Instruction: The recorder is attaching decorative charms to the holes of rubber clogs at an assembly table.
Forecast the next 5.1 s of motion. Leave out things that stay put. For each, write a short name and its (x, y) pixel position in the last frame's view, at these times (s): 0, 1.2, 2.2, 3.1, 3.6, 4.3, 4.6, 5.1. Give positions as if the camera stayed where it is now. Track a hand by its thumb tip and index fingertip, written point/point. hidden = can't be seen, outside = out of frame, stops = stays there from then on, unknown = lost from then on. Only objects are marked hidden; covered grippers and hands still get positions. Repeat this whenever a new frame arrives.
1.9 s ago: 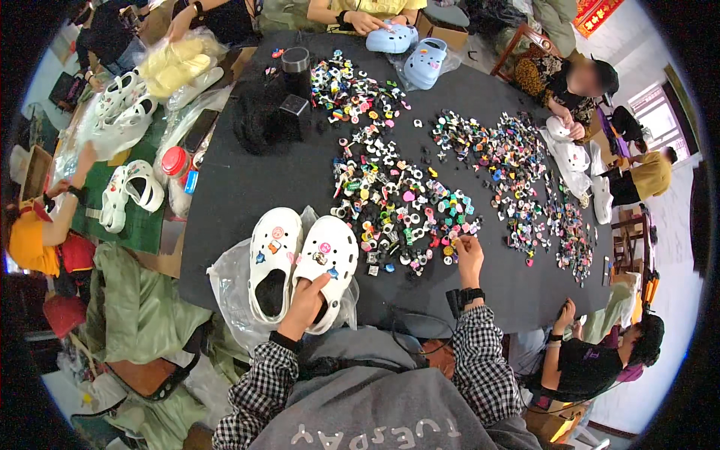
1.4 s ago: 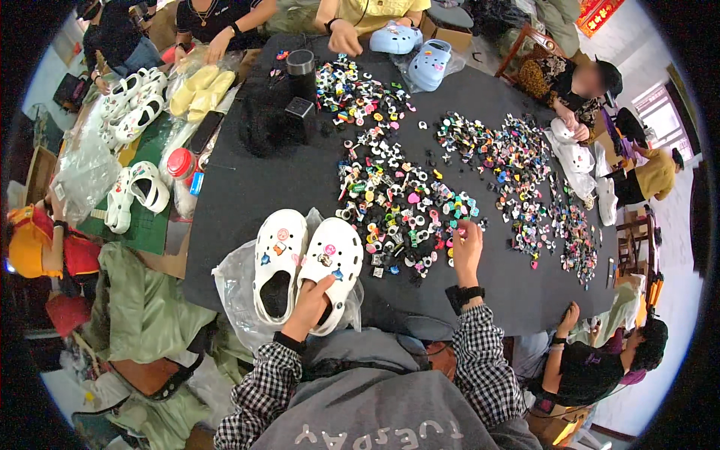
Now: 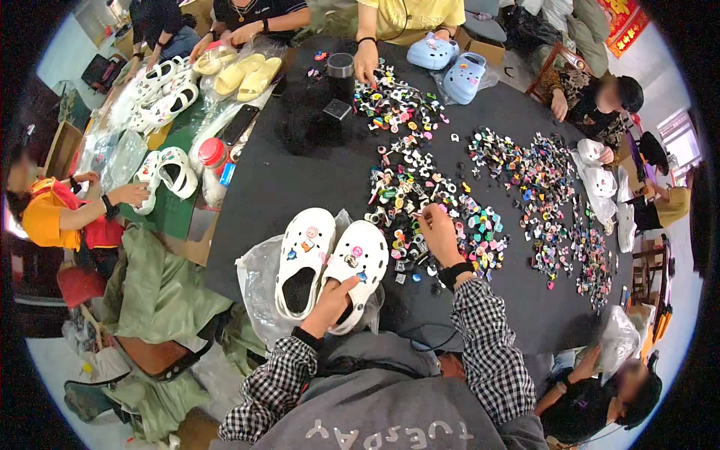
right hand: (421, 218)/(426, 215) (390, 222)/(394, 212) (473, 247)/(476, 241) (395, 233)/(390, 224) (412, 211)/(414, 201) (384, 211)/(382, 207) (386, 210)/(388, 206) (475, 246)/(477, 242)

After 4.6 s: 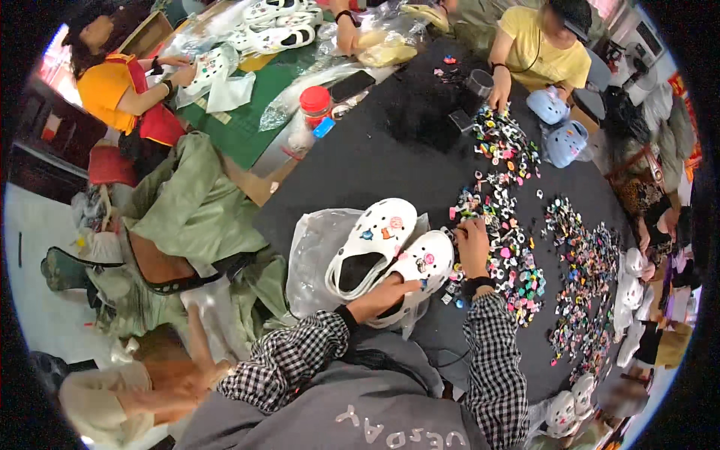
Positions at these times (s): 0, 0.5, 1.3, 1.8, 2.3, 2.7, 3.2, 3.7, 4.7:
small dark round charm: hidden hidden hidden hidden hidden hidden hidden (499, 285) (502, 308)
left hand: (420, 284)/(413, 281) (405, 278)/(410, 273) (403, 274)/(409, 263) stops
right hand: (460, 229)/(462, 226) (515, 295)/(518, 293) (524, 308)/(527, 305) (519, 323)/(520, 320) (522, 324)/(521, 320) (517, 323)/(524, 322) (490, 288)/(493, 279) (496, 290)/(501, 285) (512, 306)/(509, 301)

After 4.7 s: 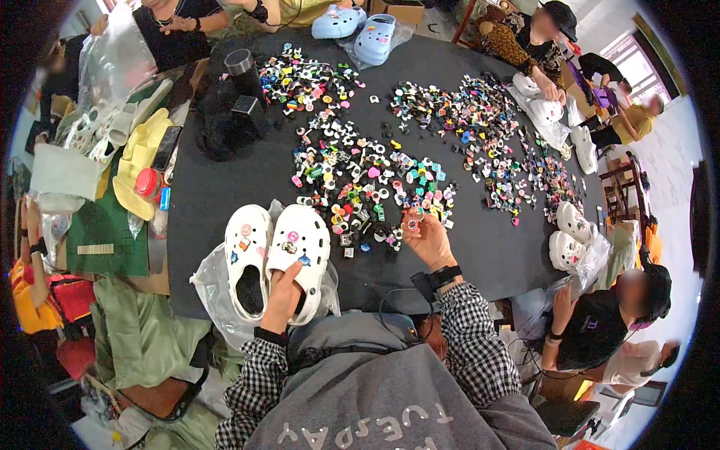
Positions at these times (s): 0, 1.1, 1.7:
small dark round charm: (413, 223) (428, 242) (448, 233)
right hand: (421, 213)/(414, 212) (436, 239)/(429, 237) (449, 234)/(450, 234)

